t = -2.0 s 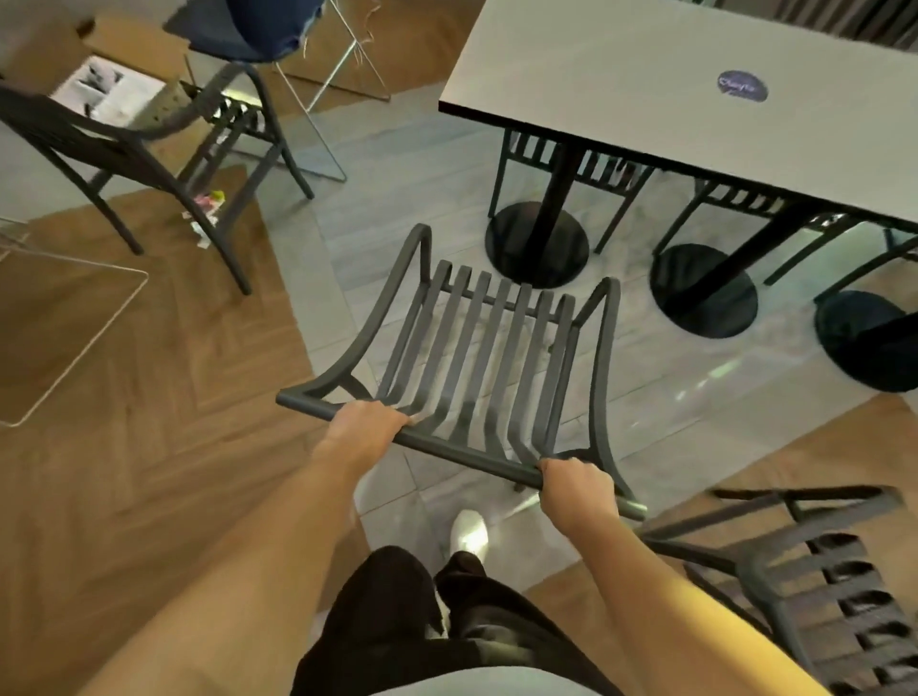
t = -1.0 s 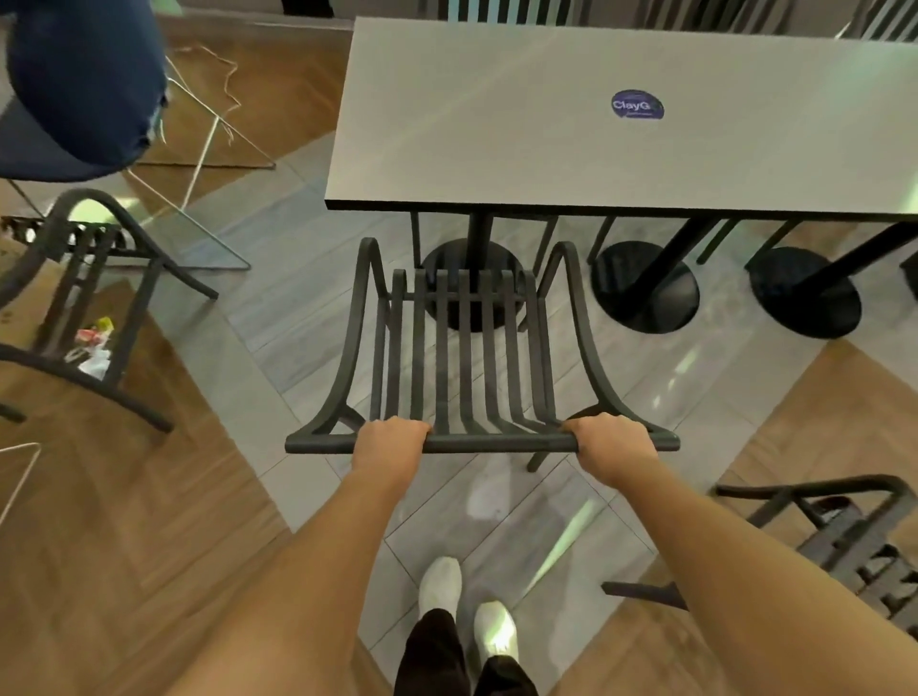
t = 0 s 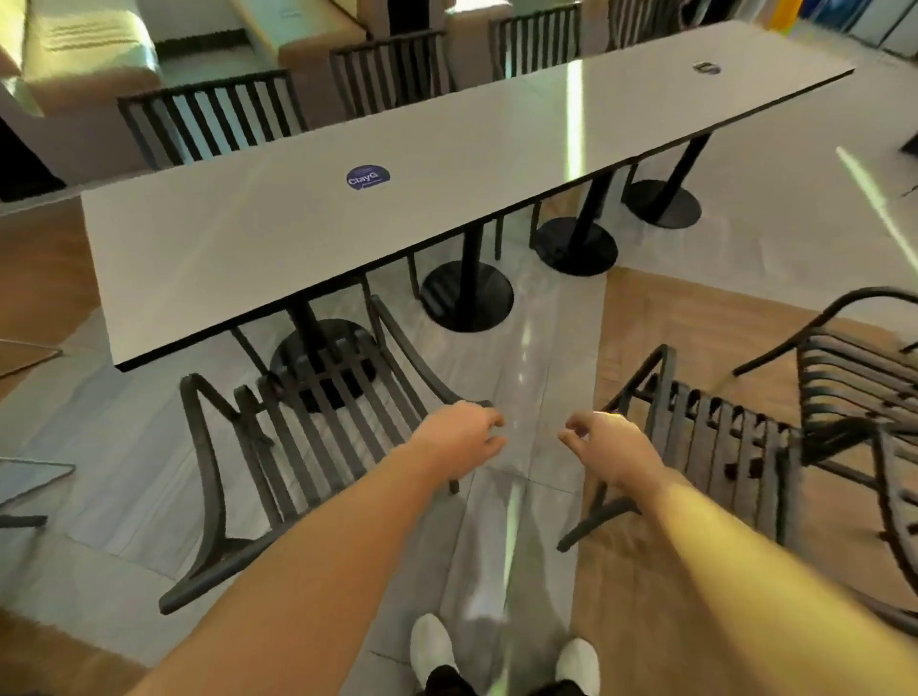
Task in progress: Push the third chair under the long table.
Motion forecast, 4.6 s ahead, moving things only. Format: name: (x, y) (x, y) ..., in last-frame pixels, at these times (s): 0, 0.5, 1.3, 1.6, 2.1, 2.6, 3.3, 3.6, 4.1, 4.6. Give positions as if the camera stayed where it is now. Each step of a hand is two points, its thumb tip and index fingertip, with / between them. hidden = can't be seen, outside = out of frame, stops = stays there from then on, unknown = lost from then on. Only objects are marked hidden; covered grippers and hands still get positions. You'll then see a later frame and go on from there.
dark grey slatted armchair: (710, 459) (710, 459) (768, 510) (759, 510) (701, 463) (658, 411) (613, 359) (592, 338) (560, 312) (565, 291)
left hand: (502, 432)/(499, 418) (762, 519)/(731, 499) (784, 571)/(795, 562) (769, 558)/(798, 543) (726, 521)/(746, 500) (724, 465)/(727, 445) (671, 391)/(672, 372) (643, 358)/(642, 340) (609, 322)/(609, 308) (652, 296)/(624, 291)
right hand: (560, 429)/(565, 429) (795, 516)/(796, 524) (900, 632)/(891, 620) (893, 629)/(876, 615) (839, 542)/(819, 538) (802, 451)/(792, 455) (740, 360)/(723, 364) (708, 323)/(692, 330) (669, 291)/(654, 295) (666, 284)/(659, 279)

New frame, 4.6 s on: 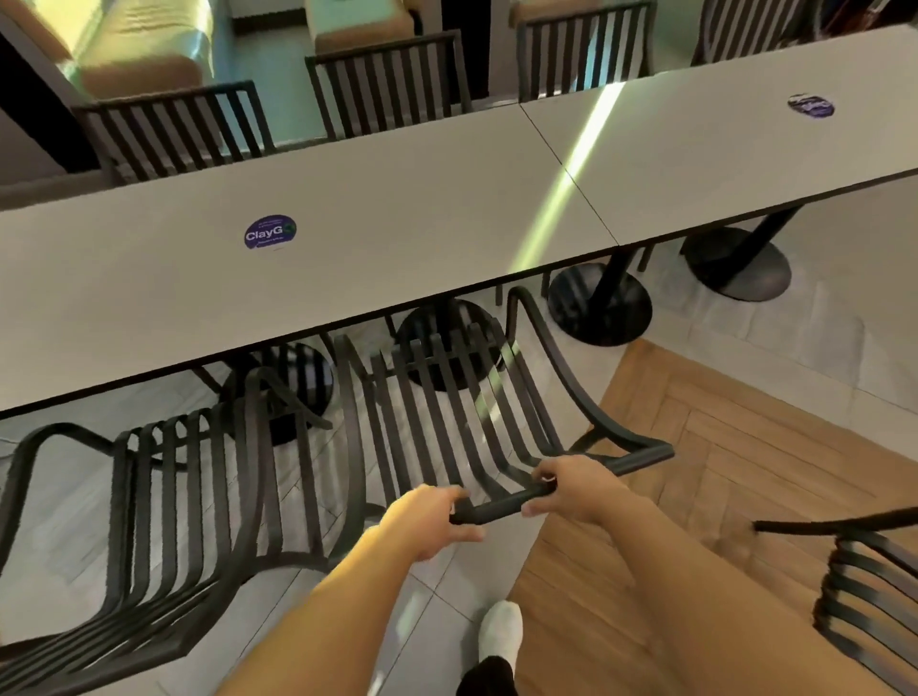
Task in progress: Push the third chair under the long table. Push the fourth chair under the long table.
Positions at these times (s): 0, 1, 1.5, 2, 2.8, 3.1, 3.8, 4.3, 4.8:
dark grey slatted armchair: (868, 603) (868, 603) (868, 603) (868, 603) (868, 603) (868, 603) (868, 603) outside outside
left hand: (487, 528)/(472, 492) outside outside outside outside outside outside outside outside
right hand: (522, 510)/(532, 485) outside outside outside outside outside outside outside outside

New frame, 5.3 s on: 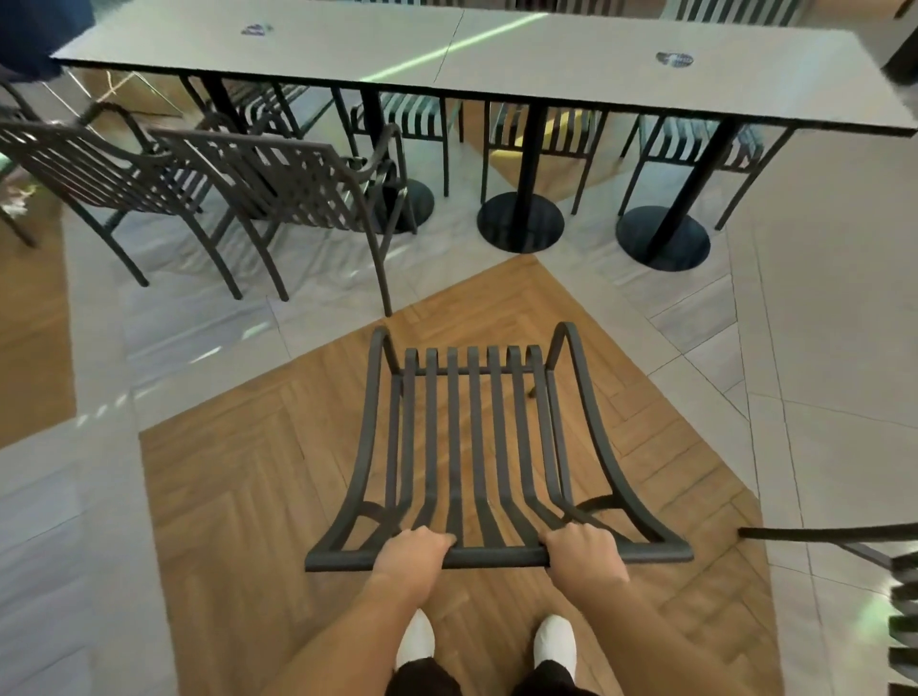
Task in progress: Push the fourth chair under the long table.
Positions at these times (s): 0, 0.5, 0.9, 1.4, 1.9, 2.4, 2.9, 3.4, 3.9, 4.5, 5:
dark grey slatted armchair: (473, 459) (470, 397) (497, 333) (509, 270) (516, 225) (518, 219) stops
left hand: (417, 559)/(451, 534) (397, 436)/(428, 430) (438, 343)/(463, 337) (466, 248)/(485, 247) (475, 186)/(497, 185) (481, 176)/(502, 177) (522, 151)/(514, 156) (601, 135)/(593, 146) (692, 239)/(676, 245) (823, 454)/(800, 451) outside
right hand: (551, 547)/(546, 539) (510, 449)/(508, 447) (534, 345)/(530, 348) (549, 251)/(546, 255) (554, 186)/(551, 193) (556, 179)/(553, 185) (544, 152)/(556, 168) (627, 150)/(632, 177) (735, 275)/(723, 311) (884, 566)/(857, 600) outside

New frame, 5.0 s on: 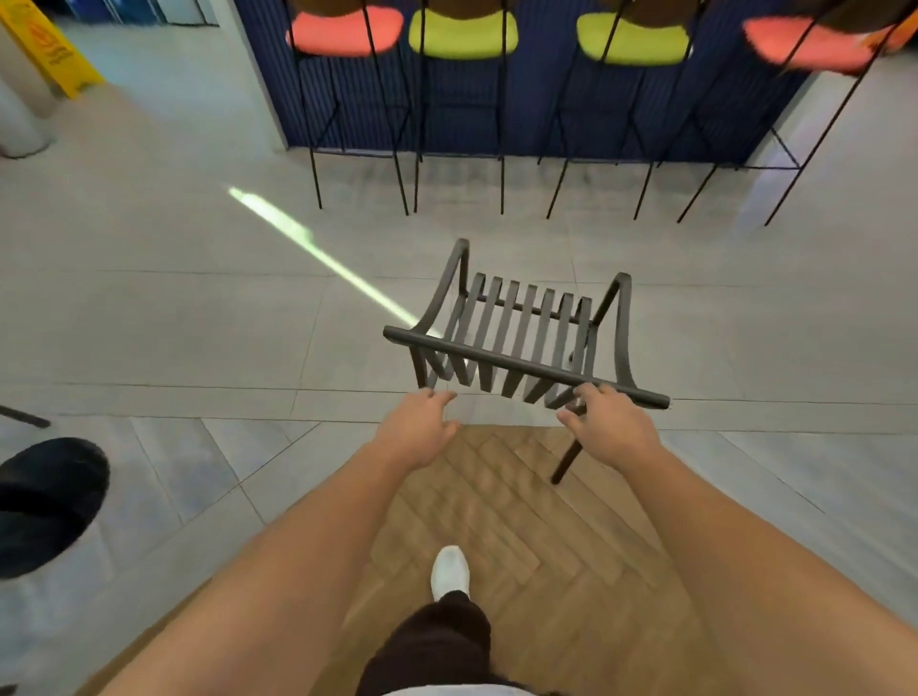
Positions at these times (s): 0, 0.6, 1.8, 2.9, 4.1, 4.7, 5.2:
dark grey slatted armchair: (524, 342) (522, 341) (512, 347) (392, 417) (263, 482) (170, 463) (110, 469)
left hand: (457, 416)/(452, 388) (474, 356)/(472, 339) (465, 368)/(485, 364) (421, 487)/(418, 451) (289, 543)/(284, 505) (162, 500)/(168, 477) (93, 492)/(94, 473)
right hand: (562, 407)/(576, 392) (553, 384)/(556, 374) (571, 380)/(552, 378) (484, 389)/(476, 404) (327, 423)/(325, 432) (213, 390)/(211, 403) (138, 385)/(133, 402)

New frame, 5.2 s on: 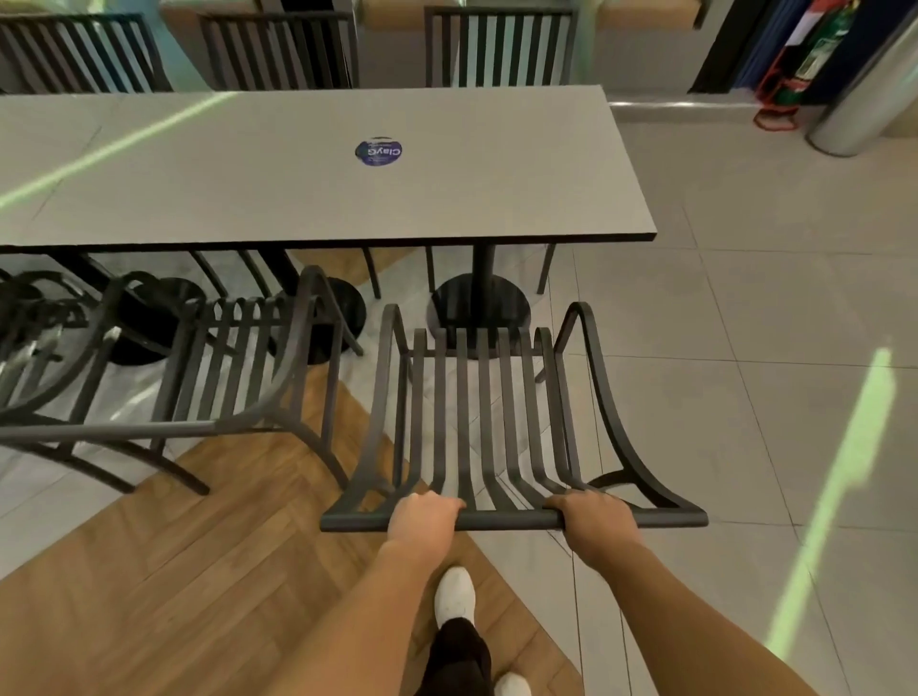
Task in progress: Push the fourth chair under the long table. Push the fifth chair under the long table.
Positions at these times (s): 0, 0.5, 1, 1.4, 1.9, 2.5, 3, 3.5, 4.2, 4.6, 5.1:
dark grey slatted armchair: (488, 431) (479, 397) (510, 255) stops
left hand: (438, 516)/(461, 495) (439, 475)/(462, 458) (548, 415)/(530, 409) (659, 350)/(646, 356) (741, 289)/(729, 299) (707, 152)/(698, 168) (687, 89)/(681, 104) (678, 42)/(675, 54) outside outside outside
right hand: (565, 511)/(545, 503) (550, 470)/(540, 457) (595, 415)/(605, 420) (727, 360)/(733, 366) (816, 293)/(814, 297) (752, 152)/(752, 161) (725, 94)/(724, 104) (712, 34)/(711, 44) outside outside outside

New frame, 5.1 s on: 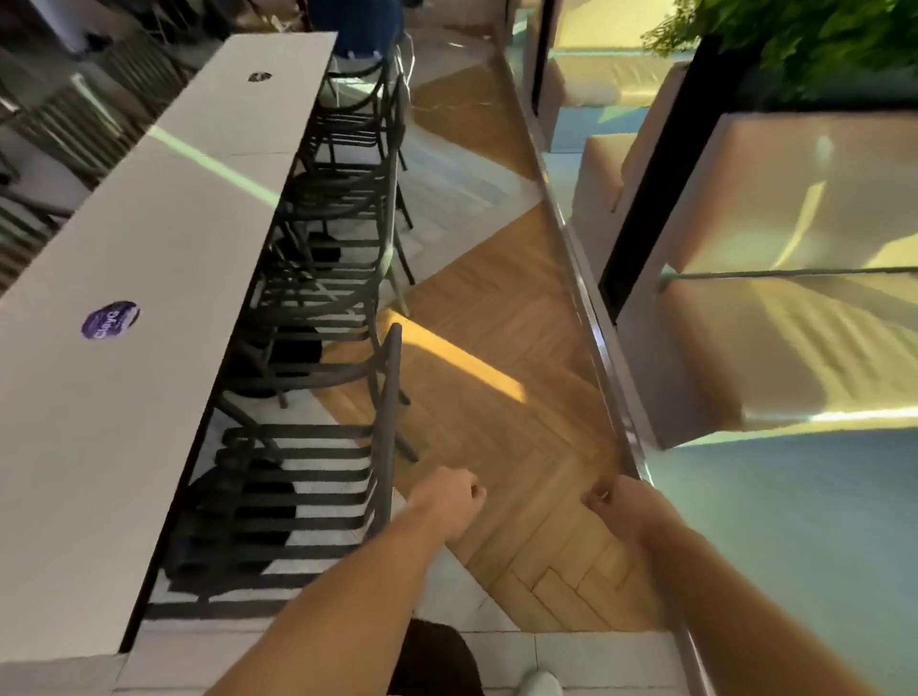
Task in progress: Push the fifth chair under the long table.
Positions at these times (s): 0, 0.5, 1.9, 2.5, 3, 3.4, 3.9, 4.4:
dark grey slatted armchair: (294, 495) (294, 495) (294, 495) (323, 469) (328, 471) (345, 446) (342, 420) (305, 433)
left hand: (479, 485)/(469, 507) (405, 403)/(406, 426) (375, 438)/(377, 465) (388, 500)/(370, 499) (379, 527)/(372, 501) (397, 499)/(382, 475) (405, 472)/(393, 455) (358, 481)/(347, 467)
right hand: (580, 496)/(591, 504) (497, 397)/(504, 412) (388, 385)/(366, 378) (397, 399)/(384, 403) (396, 394)/(392, 397) (407, 376)/(404, 380) (405, 343)/(401, 352) (364, 351)/(357, 358)

